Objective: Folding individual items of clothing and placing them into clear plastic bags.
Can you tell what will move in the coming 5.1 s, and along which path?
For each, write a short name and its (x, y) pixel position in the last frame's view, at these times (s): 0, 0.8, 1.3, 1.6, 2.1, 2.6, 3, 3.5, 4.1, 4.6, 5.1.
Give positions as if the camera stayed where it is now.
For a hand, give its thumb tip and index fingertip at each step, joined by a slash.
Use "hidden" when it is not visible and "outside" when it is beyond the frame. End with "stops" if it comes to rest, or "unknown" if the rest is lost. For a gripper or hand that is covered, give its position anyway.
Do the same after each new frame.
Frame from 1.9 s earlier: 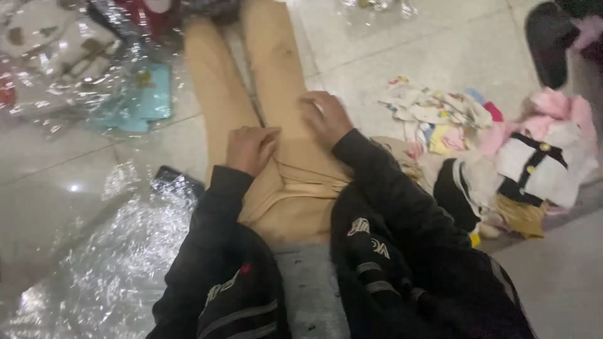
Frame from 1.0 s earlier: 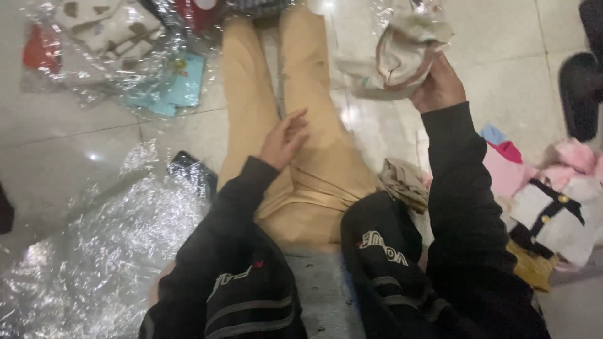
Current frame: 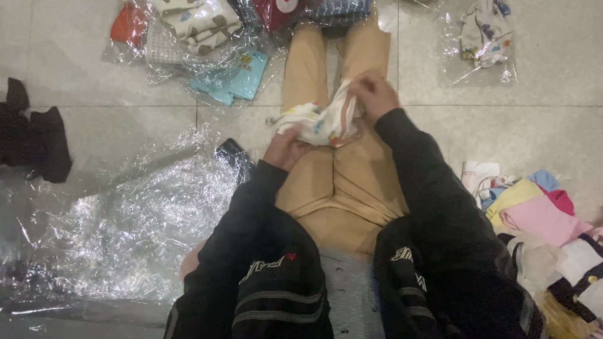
white cartoon-print baby shirt: (320, 121) (388, 90) (340, 82) (332, 48) (337, 136) (339, 120) (342, 121) (340, 119) (376, 134) (368, 128) (364, 119)
left hand: (303, 123)/(310, 111) (368, 102)/(375, 76) (289, 27)/(292, 18) (254, 15)/outside (269, 158)/(267, 150) (274, 111)/(271, 130) (275, 98)/(266, 98) (308, 108)/(288, 113) (378, 103)/(376, 97) (355, 137)/(346, 125) (380, 146)/(372, 115)
right hand: (351, 85)/(353, 81) (435, 37)/(420, 27) (382, 112)/(386, 102) (447, 49)/(459, 41) (411, 163)/(412, 160) (411, 108)/(406, 126) (409, 102)/(425, 100) (374, 117)/(391, 121) (411, 108)/(403, 110) (379, 107)/(388, 96) (372, 141)/(378, 111)

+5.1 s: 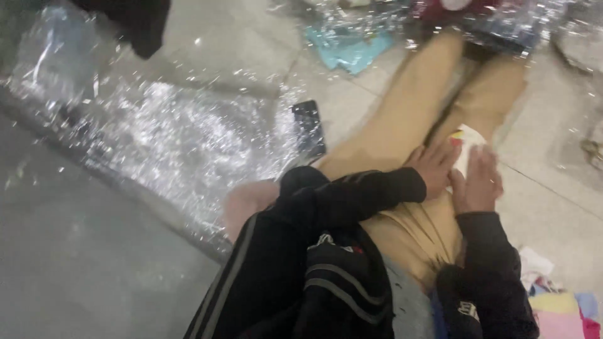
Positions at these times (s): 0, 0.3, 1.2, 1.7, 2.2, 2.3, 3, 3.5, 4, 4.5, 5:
white cartoon-print baby shirt: (467, 151) (436, 170) (436, 170) (436, 170) (436, 170) (436, 170) (456, 176) (494, 174) (493, 167) (458, 118) (452, 118)
clear plastic bag: hidden (258, 135) (297, 138) (392, 138) (418, 129) (427, 133) (435, 129) (438, 127) (442, 127) (448, 118) (451, 139)
left hand: (448, 181)/(457, 149) (299, 121)/(283, 114) (285, 101)/(276, 104) (395, 138)/(391, 144) (450, 121)/(404, 74) (452, 108)/(430, 89) (433, 118)/(435, 109) (445, 116)/(438, 113) (470, 114)/(460, 118) (491, 180)/(513, 156) (385, 173)/(407, 137)
right hand: (453, 174)/(474, 149) (458, 172)/(466, 152) (421, 133)/(414, 123) (419, 79)/(418, 86) (453, 107)/(435, 96) (459, 112)/(444, 100) (438, 206)/(462, 166) (500, 174)/(500, 172) (499, 165)/(495, 159) (472, 185)/(455, 182) (529, 175)/(558, 141)

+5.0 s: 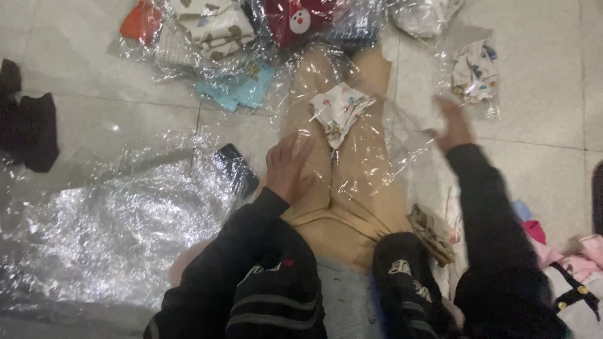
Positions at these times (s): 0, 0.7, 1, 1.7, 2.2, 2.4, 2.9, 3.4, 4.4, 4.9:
white cartoon-print baby shirt: (340, 111) (349, 30) (351, 103) (351, 110) (345, 120) (350, 136) (349, 131) (336, 125) (311, 113) (263, 31)
clear plastic bag: (353, 127) (359, 24) (345, 119) (346, 122) (343, 135) (343, 151) (348, 144) (335, 139) (311, 106) (269, 41)
left hand: (311, 177)/(312, 140) (258, 33)/(271, 25) (278, 143)/(286, 143) (281, 136)/(287, 141) (279, 148)/(277, 159) (280, 160)/(274, 170) (323, 142)/(317, 113) (319, 126)/(305, 109) (237, 90)/(236, 88) (330, 116)/(325, 99)
right hand: (429, 133)/(435, 99) (465, 10)/(478, 14) (409, 150)/(407, 155) (405, 118)/(407, 125) (410, 143)/(413, 147) (412, 154)/(417, 159) (400, 147)/(409, 123) (359, 117)/(366, 99) (374, 71)/(376, 74) (346, 105)/(348, 93)

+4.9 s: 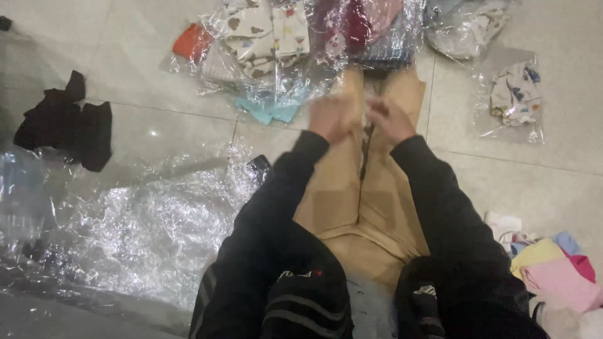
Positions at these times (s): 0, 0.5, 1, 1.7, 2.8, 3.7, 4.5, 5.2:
light pink garment: (563, 282) (563, 282) (570, 254) (483, 157) (370, 151) (396, 120) (368, 150) (372, 136)
left hand: (351, 124)/(346, 108) (366, 164)/(368, 159) (363, 165)/(369, 162) (400, 146)/(377, 122) (348, 134)/(362, 150) (330, 91)/(328, 97) (317, 178)/(327, 167) (335, 135)/(325, 123)
right hand: (367, 113)/(369, 102) (459, 179)/(474, 167) (521, 248)/(535, 246) (478, 144)/(474, 138) (368, 186)/(367, 148) (456, 78)/(438, 76) (407, 192)/(399, 184) (415, 135)/(426, 128)

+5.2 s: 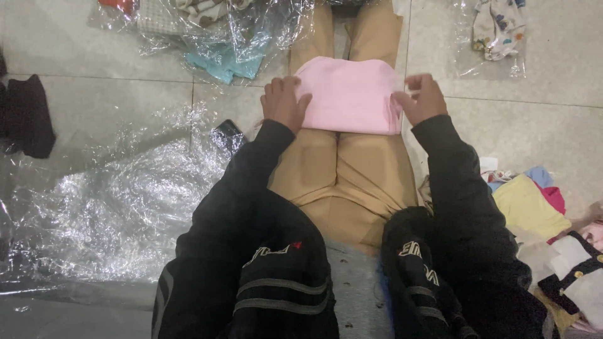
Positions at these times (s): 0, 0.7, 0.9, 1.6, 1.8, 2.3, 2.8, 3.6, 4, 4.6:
light pink garment: (347, 96) (340, 103) (340, 106) (341, 106) (345, 100) (306, 105) (319, 105) (381, 105) (377, 104) (367, 121)
left hand: (310, 96)/(297, 83) (293, 80)/(297, 79) (290, 86)/(298, 91) (296, 88)/(284, 98) (297, 95)/(286, 101) (259, 83)/(256, 79) (307, 89)/(300, 77) (368, 127)/(344, 94) (378, 136)/(379, 115) (192, 171)/(183, 170)
right hand: (398, 92)/(410, 82) (390, 96)/(385, 93) (397, 95)/(393, 99) (385, 91)/(402, 91) (395, 76)/(411, 69) (283, 100)/(297, 77) (321, 103)/(349, 81) (393, 81)/(404, 62) (385, 124)/(382, 107) (362, 131)/(356, 119)

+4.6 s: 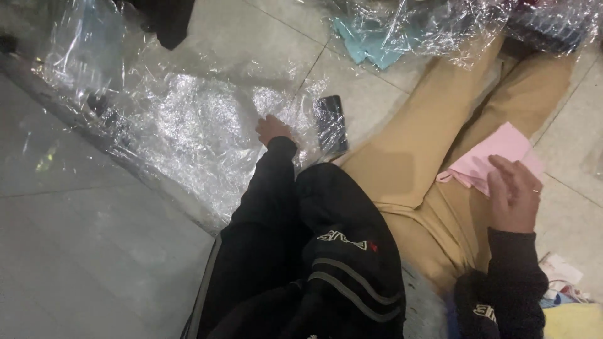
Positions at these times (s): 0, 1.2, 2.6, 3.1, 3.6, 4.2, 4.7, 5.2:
light pink garment: (495, 160) (495, 160) (495, 160) (495, 160) (500, 171) (550, 208) (497, 139) (501, 129)
clear plastic bag: (264, 113) (460, 119) (522, 137) (470, 124) (483, 125) (484, 124) (493, 139) (491, 160)
left hand: (279, 127)/(272, 121) (381, 86)/(342, 59) (554, 164)/(526, 132) (470, 106)/(469, 97) (483, 145)/(504, 119) (516, 170)/(546, 134) (553, 206)/(565, 191) (436, 221)/(462, 184)
right hand: (492, 178)/(493, 164) (597, 95)/(595, 81) (533, 145)/(515, 134) (533, 179)/(524, 163) (515, 168)/(526, 173) (575, 216)/(577, 206) (510, 181)/(511, 171) outside

